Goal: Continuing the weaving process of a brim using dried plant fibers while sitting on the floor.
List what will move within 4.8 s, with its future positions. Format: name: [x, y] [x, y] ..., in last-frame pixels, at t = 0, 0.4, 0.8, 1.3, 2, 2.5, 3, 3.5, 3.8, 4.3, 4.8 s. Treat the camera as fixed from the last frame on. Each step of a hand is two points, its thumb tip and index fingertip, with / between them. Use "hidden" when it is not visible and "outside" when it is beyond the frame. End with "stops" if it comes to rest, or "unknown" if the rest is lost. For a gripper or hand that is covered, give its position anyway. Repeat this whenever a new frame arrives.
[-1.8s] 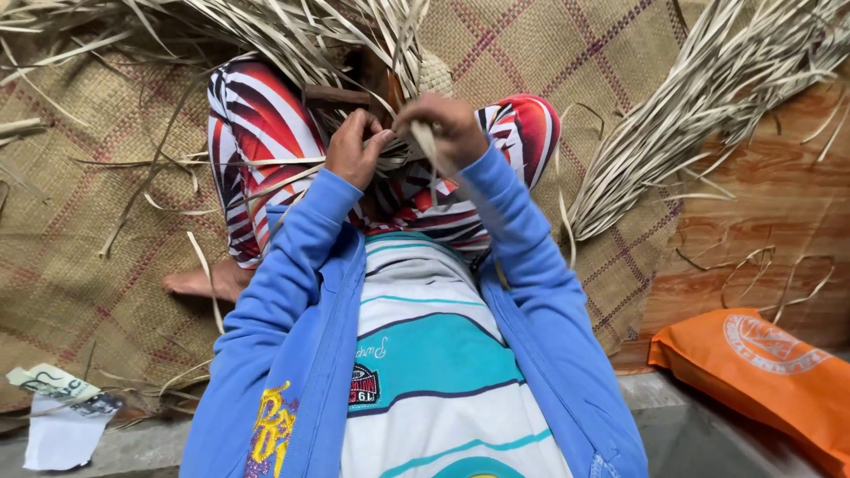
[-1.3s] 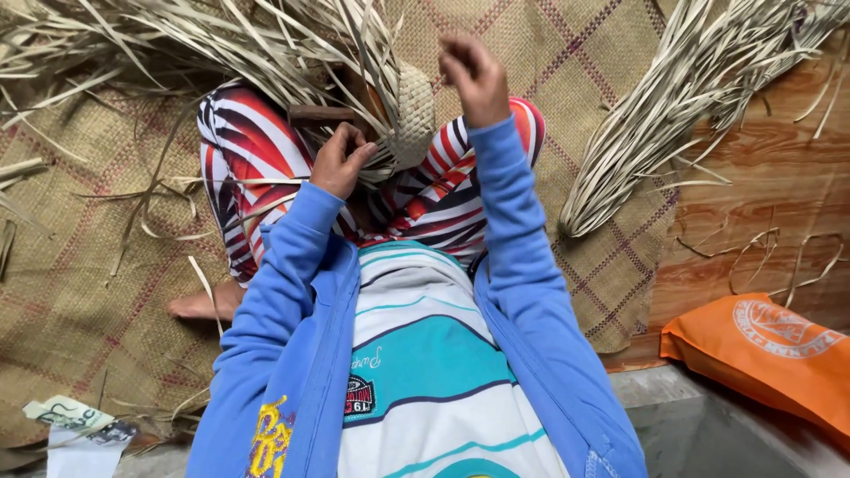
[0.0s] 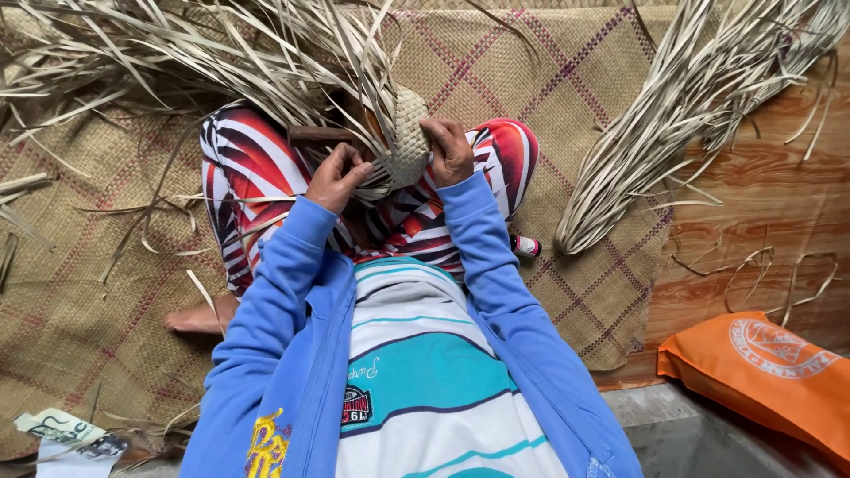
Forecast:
left hand: [371, 166]/[361, 166] [373, 165]/[364, 166] [376, 162]/[367, 163] [375, 161]/[366, 161] [379, 138]/[365, 126] [404, 98]/[397, 83] [379, 108]/[338, 85] [377, 159]/[365, 155] stops
right hand: [428, 130]/[417, 121] [421, 130]/[409, 125] [392, 155]/[411, 127] [392, 137]/[407, 124] [395, 143]/[393, 137] [396, 150]/[393, 125] [384, 133]/[379, 125] [380, 132]/[383, 125] [376, 128]/[374, 113] [387, 130]/[383, 131] [386, 126]/[386, 122]

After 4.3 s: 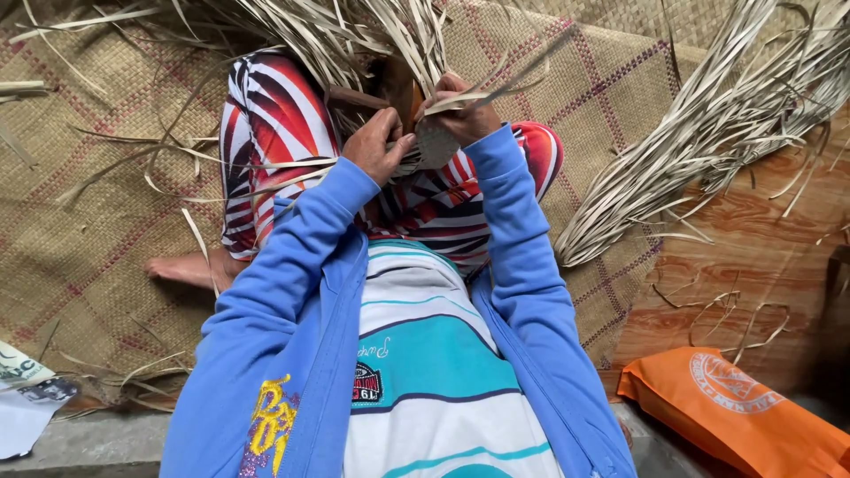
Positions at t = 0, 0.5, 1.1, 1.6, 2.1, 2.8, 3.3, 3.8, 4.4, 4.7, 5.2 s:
partly woven straw hat with long loose fibers: [424, 110] [425, 107] [433, 112] [431, 117] [430, 118] [429, 118] [438, 122] [434, 123] [432, 123] [435, 124] [445, 135]
left hand: [409, 138]/[393, 138] [406, 136]/[393, 133] [417, 137]/[415, 133] [415, 141]/[407, 125] [420, 138]/[406, 124] [417, 138]/[398, 121] [418, 138]/[397, 123] [427, 139]/[406, 121] [422, 140]/[400, 113] [415, 143]/[395, 116] [428, 154]/[390, 113]
right hand: [424, 114]/[422, 114] [422, 110]/[422, 106] [427, 164]/[419, 152] [420, 120]/[417, 112] [426, 171]/[423, 159] [438, 147]/[447, 143] [546, 217]/[535, 216] [736, 276]/[783, 355] [432, 132]/[434, 131] [422, 143]/[433, 151] [311, 391]/[284, 395]

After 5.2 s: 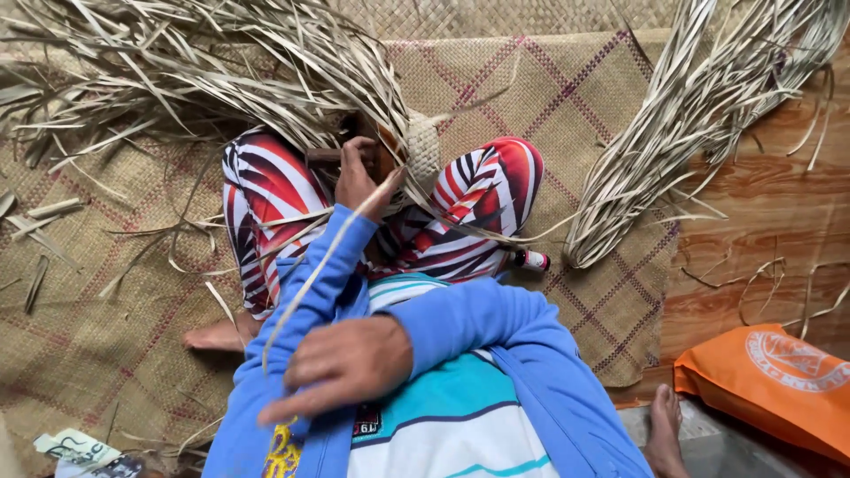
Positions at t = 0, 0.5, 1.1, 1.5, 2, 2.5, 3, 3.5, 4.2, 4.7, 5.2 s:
partly woven straw hat with long loose fibers: [404, 150] [411, 148] [410, 134] [411, 132] [409, 137] [405, 133] [409, 135] [410, 139] [411, 143] [405, 143] [405, 136]
left hand: [406, 171]/[365, 141] [385, 197]/[378, 198] [391, 159]/[382, 161] [392, 160]/[382, 162] [388, 162]/[378, 163] [389, 158]/[380, 159] [389, 160]/[382, 160] [379, 170]/[376, 169] [405, 158]/[390, 131] [410, 153]/[403, 147] [408, 160]/[399, 145]
right hand: [305, 400]/[272, 403] [429, 137]/[432, 114] [418, 148]/[419, 130] [407, 153]/[413, 133] [465, 152]/[457, 136] unknown

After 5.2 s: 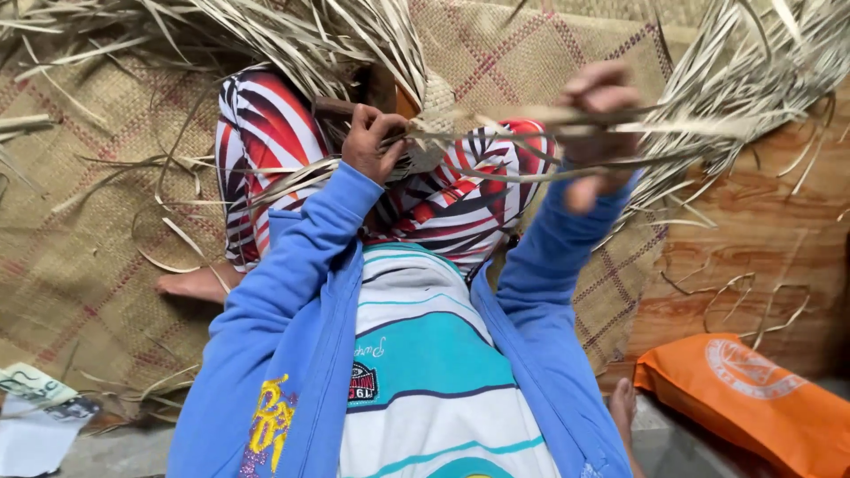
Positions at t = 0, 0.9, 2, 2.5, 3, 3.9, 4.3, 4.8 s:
left hand: [410, 139]/[404, 122] [392, 138]/[395, 113] [408, 130]/[390, 110] [408, 128]/[384, 110] [405, 126]/[379, 106] [413, 123]/[382, 102] stops
right hand: [569, 193]/[573, 113] [413, 119]/[410, 110] [430, 94]/[419, 100] [421, 157]/[418, 134] [420, 128]/[429, 119] [773, 275]/[799, 268] [415, 121]/[431, 115] [384, 19]/outside

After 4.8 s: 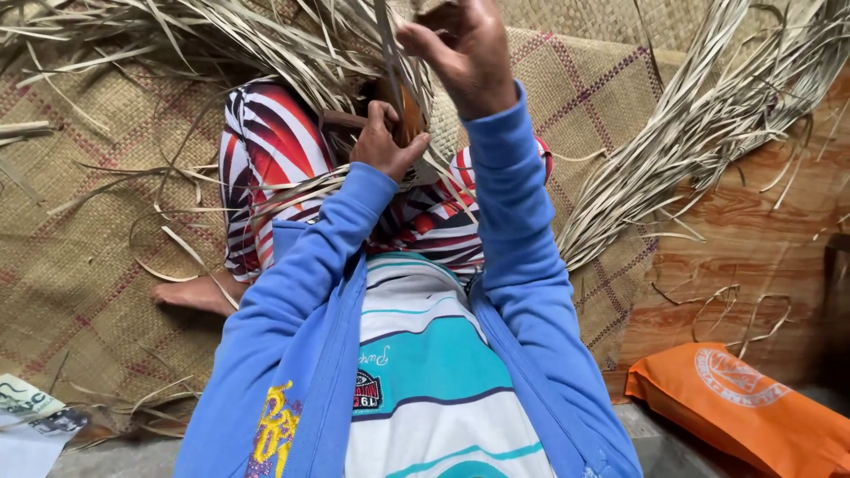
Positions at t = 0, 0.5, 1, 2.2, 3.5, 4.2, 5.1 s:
left hand: [424, 136]/[389, 120] [417, 135]/[391, 116] [421, 135]/[392, 118] [430, 161]/[390, 112] [398, 144]/[390, 143] [392, 157]/[386, 155] [378, 159]/[374, 156]
right hand: [402, 35]/outside [415, 115]/[428, 105] [432, 113]/[435, 112] [246, 333]/[216, 340] [406, 146]/[419, 122] [408, 190]/[420, 195] [459, 138]/[456, 121]

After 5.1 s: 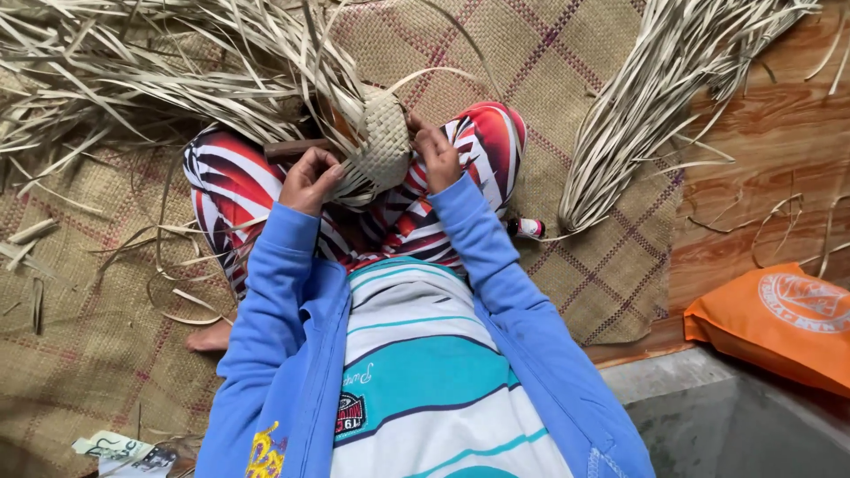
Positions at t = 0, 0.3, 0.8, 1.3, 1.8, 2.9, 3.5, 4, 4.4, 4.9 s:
partly woven straw hat with long loose fibers: [368, 141] [369, 139] [366, 141] [367, 141] [361, 145] [354, 138] [346, 143] [347, 139] [352, 144] [353, 141]
single dried fiber strip: hidden hidden hidden hidden hidden hidden hidden [148, 266] [139, 279] [109, 278]
left hand: [344, 173]/[340, 170] [338, 175]/[336, 172] [341, 175]/[339, 172] [349, 169]/[348, 169] [350, 167]/[350, 167] [181, 191]/[199, 194] [225, 113]/[222, 113] [190, 202]/[196, 202] [183, 249]/[190, 248] [83, 284]/[82, 276]
right hand: [421, 128]/[414, 110] [378, 163]/[401, 120] [367, 171]/[396, 111] [370, 166]/[394, 112] [342, 159]/[375, 104] [347, 144]/[370, 92] [340, 152]/[364, 96] stops

